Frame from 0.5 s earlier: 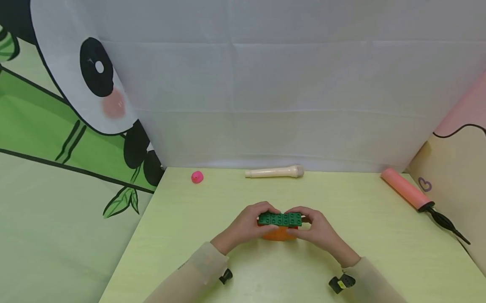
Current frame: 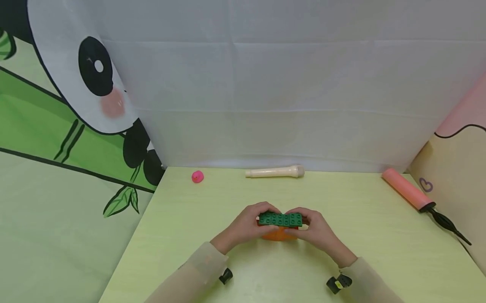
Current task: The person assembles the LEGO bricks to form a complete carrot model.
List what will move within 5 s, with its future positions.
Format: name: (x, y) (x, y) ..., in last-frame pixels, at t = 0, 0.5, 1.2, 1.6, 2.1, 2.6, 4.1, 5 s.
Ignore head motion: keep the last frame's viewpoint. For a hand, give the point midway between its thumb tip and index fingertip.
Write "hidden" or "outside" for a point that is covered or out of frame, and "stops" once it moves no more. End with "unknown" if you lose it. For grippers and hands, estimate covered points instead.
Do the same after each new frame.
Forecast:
orange and green LEGO carrot model: (279, 229) (283, 225) (288, 223) (288, 223) (291, 218) (291, 215) (284, 212) (285, 212)
small green LEGO brick: hidden (282, 209) (277, 205) (269, 204) (269, 198) (266, 191) (268, 199) (269, 199)
left hand: (272, 219) (265, 207) (266, 211) (263, 204) (263, 201) (261, 193) (266, 201) (265, 202)
right hand: (277, 223) (282, 220) (287, 218) (287, 218) (289, 212) (289, 210) (285, 207) (285, 207)

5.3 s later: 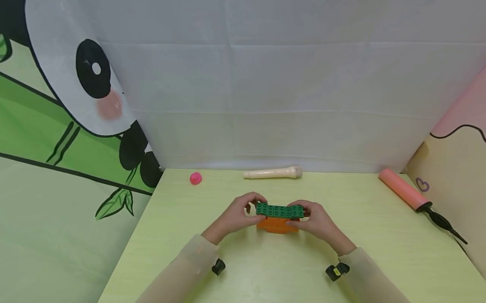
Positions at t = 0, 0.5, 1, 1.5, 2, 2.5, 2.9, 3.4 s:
orange and green LEGO carrot model: (279, 221) (278, 221) (279, 220) (279, 216) (279, 211) stops
small green LEGO brick: (261, 208) (262, 208) (262, 208) (262, 198) (263, 190) (263, 192) stops
left hand: (259, 210) (254, 217) (253, 221) (254, 214) (255, 210) (254, 210) (254, 212) (253, 217)
right hand: (279, 216) (287, 220) (291, 222) (291, 218) (290, 212) stops

